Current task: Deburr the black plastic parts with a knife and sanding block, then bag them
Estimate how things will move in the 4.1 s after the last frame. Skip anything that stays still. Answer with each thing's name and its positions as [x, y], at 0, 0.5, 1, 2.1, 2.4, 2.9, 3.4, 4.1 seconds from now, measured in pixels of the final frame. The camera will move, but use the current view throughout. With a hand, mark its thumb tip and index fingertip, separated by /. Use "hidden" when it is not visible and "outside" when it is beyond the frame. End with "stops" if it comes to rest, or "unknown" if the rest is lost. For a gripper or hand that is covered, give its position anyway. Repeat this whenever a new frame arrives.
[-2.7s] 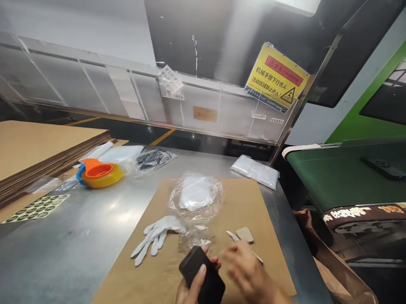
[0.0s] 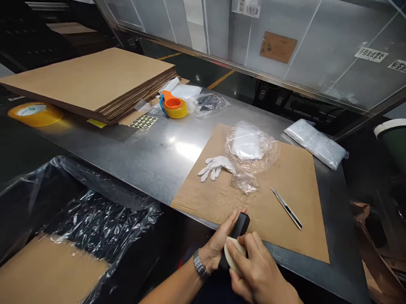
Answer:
black plastic shell: [237, 234] [232, 228] [231, 227] [235, 254] [237, 262] [229, 239] [217, 221] [216, 219]
beige sanding block: [233, 255] [237, 256] [271, 203] [276, 205] stops
utility knife: [287, 209] [287, 209] [287, 209] [287, 208] [274, 231] [276, 226] [242, 258] [233, 265]
left hand: [237, 211]/[247, 211] [230, 205]/[238, 209] [237, 216]/[235, 212] [231, 224]/[256, 253] [235, 231]/[258, 270] [227, 215]/[245, 230] [208, 204]/[226, 207] [205, 204]/[222, 205]
right hand: [238, 266]/[225, 241] [243, 271]/[236, 249] [272, 210]/[275, 198] [281, 212]/[280, 212] [255, 232]/[251, 224] [274, 226]/[263, 217] [241, 263]/[239, 281] [230, 258]/[233, 287]

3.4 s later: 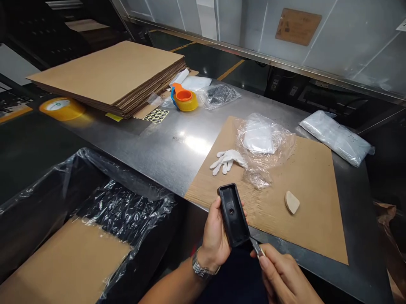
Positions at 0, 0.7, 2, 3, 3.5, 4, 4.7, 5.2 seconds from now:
black plastic shell: [233, 215] [231, 213] [229, 212] [213, 214] [212, 216] [214, 217] [223, 216] [227, 215]
utility knife: [259, 254] [250, 261] [247, 259] [243, 253] [240, 255] [240, 254] [247, 252] [248, 276]
left hand: [223, 198]/[241, 202] [220, 197]/[238, 199] [216, 199]/[234, 199] [193, 214]/[201, 192] [191, 218]/[199, 195] [194, 220]/[201, 195] [208, 203]/[226, 200] [214, 202]/[229, 199]
right hand: [259, 259]/[256, 277] [247, 254]/[250, 282] [244, 254]/[246, 280] [252, 256]/[246, 245] [252, 259]/[244, 249] [255, 262]/[245, 248] [252, 256]/[242, 246] [239, 255]/[234, 253]

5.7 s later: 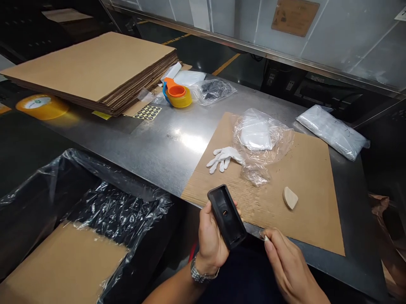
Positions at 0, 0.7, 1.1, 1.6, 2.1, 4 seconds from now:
utility knife: [266, 240] [260, 250] [261, 250] [261, 250] [259, 251] [268, 272]
right hand: [268, 242]/[261, 245] [265, 255]/[259, 241] [266, 254]/[259, 240] [267, 255]/[260, 241] [265, 255]/[258, 241] [251, 247]/[251, 272]

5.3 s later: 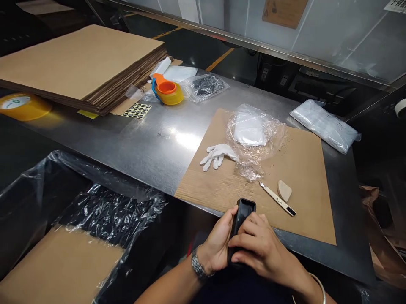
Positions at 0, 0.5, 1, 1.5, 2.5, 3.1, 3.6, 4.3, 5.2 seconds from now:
black plastic shell: [242, 221] [244, 249] [246, 249] [247, 247] [245, 243] [248, 238] [240, 232] [240, 234] [242, 212]
left hand: [240, 208]/[249, 216] [242, 216]/[261, 244] [243, 217]/[262, 246] [246, 217]/[255, 226] [247, 218]/[257, 229] [252, 223]/[259, 226] [239, 209]/[250, 221] [238, 209]/[253, 223] [243, 196]/[247, 198]
right hand: [229, 263]/[226, 249] [249, 223]/[242, 225] [258, 207]/[251, 209] [257, 216]/[254, 220] [262, 220]/[254, 216] [264, 223]/[256, 222] [249, 257]/[248, 257] [262, 219]/[253, 215] [279, 186]/[275, 181]

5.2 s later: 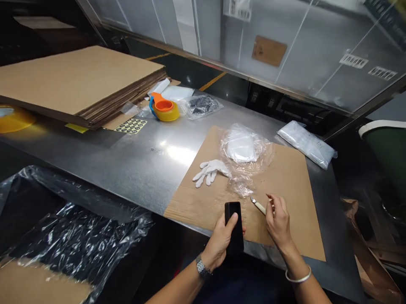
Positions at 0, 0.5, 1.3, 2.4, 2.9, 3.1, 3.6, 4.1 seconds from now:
black plastic shell: [234, 230] [244, 209] [242, 212] [242, 212] [242, 212] [244, 217] [242, 239] [240, 226]
small clear plastic bag: hidden [242, 147] [244, 167] [241, 185] [225, 197] [227, 200] [229, 205] [236, 220]
left hand: [236, 213]/[239, 215] [241, 207]/[237, 191] [239, 168]/[238, 154] [234, 185]/[235, 192] [217, 198]/[221, 194] [220, 209]/[224, 208] [225, 213]/[227, 213] [236, 237]/[239, 236]
right hand: [269, 202]/[265, 196] [241, 153]/[242, 149] [250, 160]/[246, 164] [247, 186]/[252, 193] [246, 216]/[248, 217] [252, 225]/[252, 230] [249, 239]/[245, 244] [251, 235]/[249, 223]

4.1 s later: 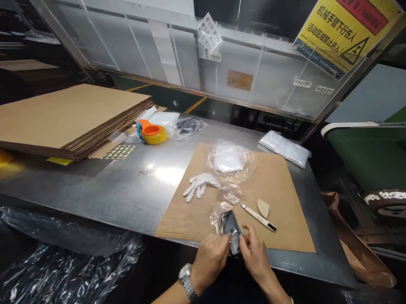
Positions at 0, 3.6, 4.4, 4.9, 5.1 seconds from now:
black plastic shell: hidden [242, 216] [230, 249] [224, 241] [216, 250]
beige sanding block: [263, 208] [263, 208] [245, 239] [236, 232] [233, 265]
left hand: [227, 242]/[231, 241] [244, 208]/[241, 196] [242, 249]/[244, 250] [226, 251]/[238, 223] [213, 233]/[223, 207]
right hand: [242, 238]/[240, 227] [257, 237]/[257, 208] [246, 252]/[229, 231] [240, 243]/[235, 217] [235, 285]/[229, 249]

